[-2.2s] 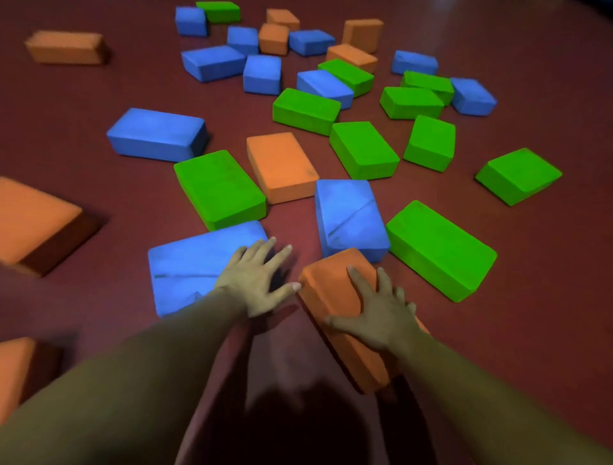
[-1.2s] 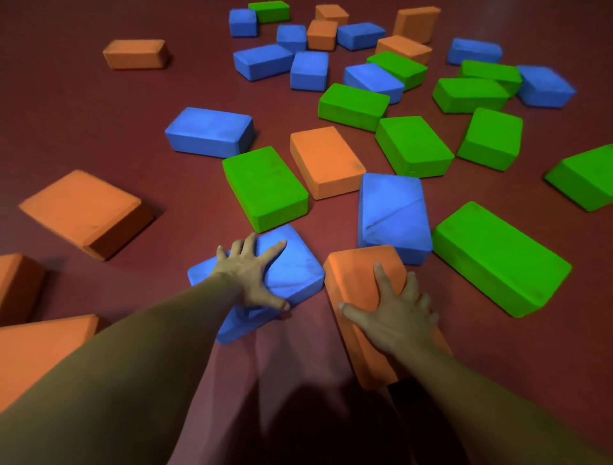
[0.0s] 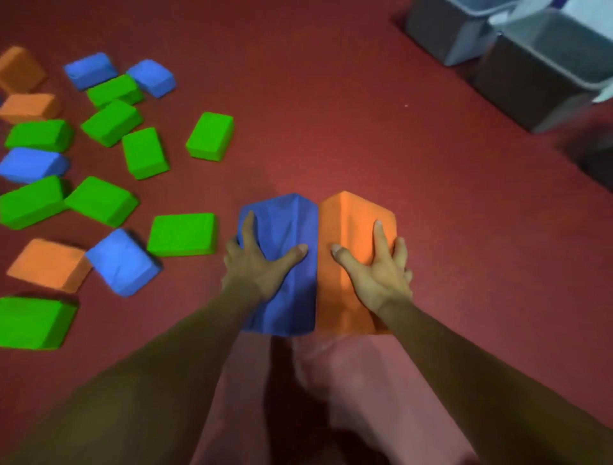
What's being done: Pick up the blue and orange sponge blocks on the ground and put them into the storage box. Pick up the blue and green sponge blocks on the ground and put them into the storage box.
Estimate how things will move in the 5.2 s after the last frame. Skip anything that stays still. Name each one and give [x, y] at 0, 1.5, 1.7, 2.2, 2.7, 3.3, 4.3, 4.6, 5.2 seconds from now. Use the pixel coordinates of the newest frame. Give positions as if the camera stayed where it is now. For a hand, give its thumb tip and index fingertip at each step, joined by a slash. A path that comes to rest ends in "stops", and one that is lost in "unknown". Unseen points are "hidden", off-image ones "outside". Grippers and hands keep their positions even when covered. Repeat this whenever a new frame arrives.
blue sponge block: [278, 264] outside outside outside outside stops
orange sponge block: [356, 264] outside outside outside outside stops
left hand: [306, 245]/[249, 213] outside outside outside outside outside [287, 299]/[244, 302] [165, 329]/[131, 333] [102, 278]/[86, 277]
right hand: [333, 246]/[380, 218] outside outside outside outside outside [303, 287]/[279, 256] [197, 311]/[177, 279] [134, 270]/[126, 247]

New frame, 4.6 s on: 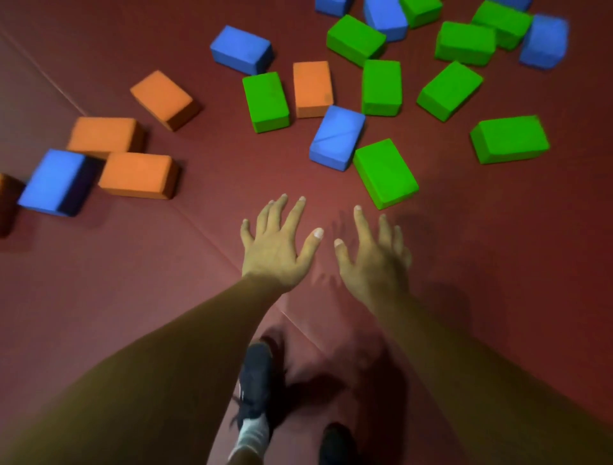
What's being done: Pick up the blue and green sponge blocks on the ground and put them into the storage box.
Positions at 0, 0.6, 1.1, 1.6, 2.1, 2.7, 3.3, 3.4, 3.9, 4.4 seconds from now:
blue sponge block with a crease: [337, 137] [337, 137] [337, 137] [336, 136] [344, 137] [445, 140] outside outside outside hidden
green sponge block: [385, 173] [385, 173] [385, 173] [388, 174] [398, 167] [482, 229] outside outside outside hidden
left hand: [316, 229]/[300, 198] [328, 138]/[322, 124] [367, 146]/[351, 130] [360, 139]/[342, 121] [368, 137]/[353, 115] [480, 156]/[476, 112] outside outside unknown
right hand: [338, 244]/[360, 209] [343, 157]/[360, 138] [363, 162]/[383, 146] [366, 164]/[389, 146] [378, 146]/[406, 136] [488, 181]/[545, 198] outside outside unknown

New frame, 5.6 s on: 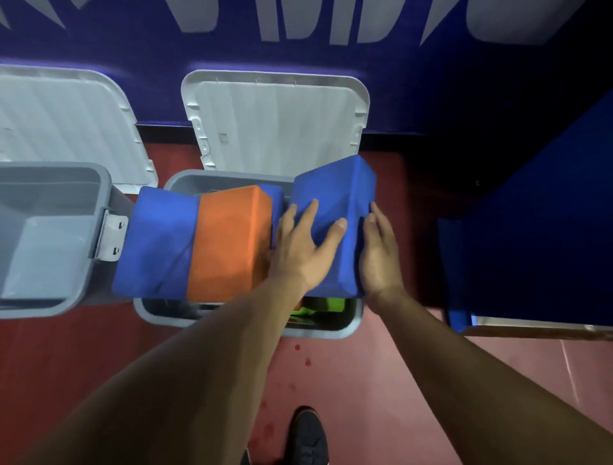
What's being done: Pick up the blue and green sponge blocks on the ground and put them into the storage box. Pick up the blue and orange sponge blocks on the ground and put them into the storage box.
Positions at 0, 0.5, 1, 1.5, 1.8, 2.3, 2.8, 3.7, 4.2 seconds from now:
blue sponge block with a crease: [331, 225] [305, 250] [305, 250] [305, 250] hidden hidden hidden hidden hidden
left hand: [344, 221]/[313, 200] [283, 233]/[277, 213] [186, 253]/[178, 225] outside outside unknown
right hand: [369, 217]/[370, 202] [328, 238]/[327, 224] [216, 243]/[223, 225] outside outside unknown

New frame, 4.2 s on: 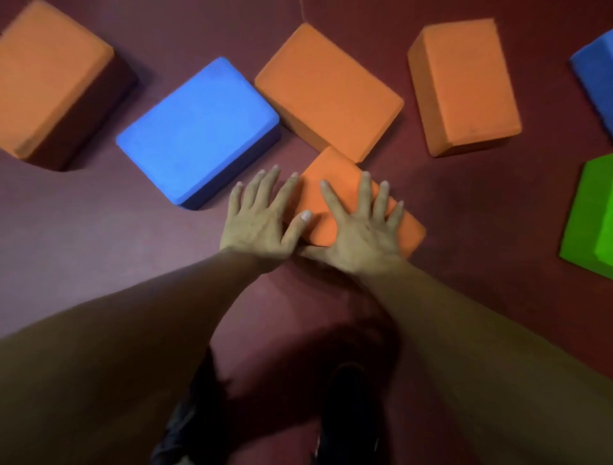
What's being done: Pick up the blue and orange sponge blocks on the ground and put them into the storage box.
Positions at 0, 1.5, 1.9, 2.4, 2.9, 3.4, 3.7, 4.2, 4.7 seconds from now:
blue sponge block: [199, 132] [306, 88] outside hidden hidden hidden hidden hidden hidden
orange sponge block: [356, 211] [434, 247] outside outside hidden outside outside hidden hidden
left hand: [305, 212]/[292, 176] [385, 115]/outside outside unknown
right hand: [299, 246]/[328, 180] [426, 171]/[527, 160] outside unknown

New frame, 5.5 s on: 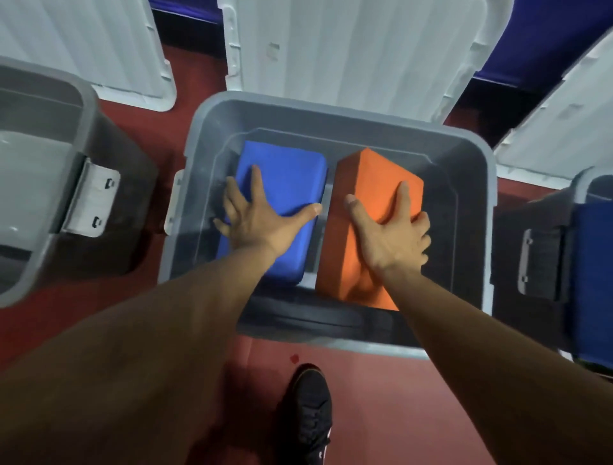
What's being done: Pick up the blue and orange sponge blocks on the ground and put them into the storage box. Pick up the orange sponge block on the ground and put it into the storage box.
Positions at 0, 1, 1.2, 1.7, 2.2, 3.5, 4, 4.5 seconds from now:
blue sponge block: [275, 211] [259, 248] stops
left hand: [318, 205]/[254, 165] [74, 297]/[59, 257] outside unknown
right hand: [351, 196]/[407, 182] [177, 251]/[208, 202] outside unknown

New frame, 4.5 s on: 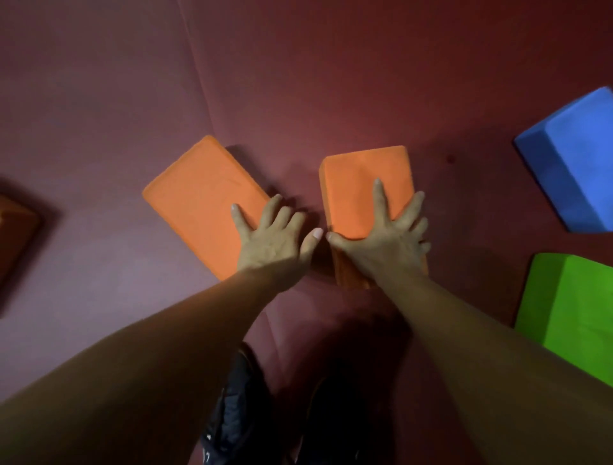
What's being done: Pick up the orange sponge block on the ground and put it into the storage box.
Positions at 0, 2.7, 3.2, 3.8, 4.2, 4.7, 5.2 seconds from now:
orange sponge block: [220, 209] hidden hidden hidden hidden outside outside
orange sponge block: [374, 213] hidden hidden hidden hidden outside outside

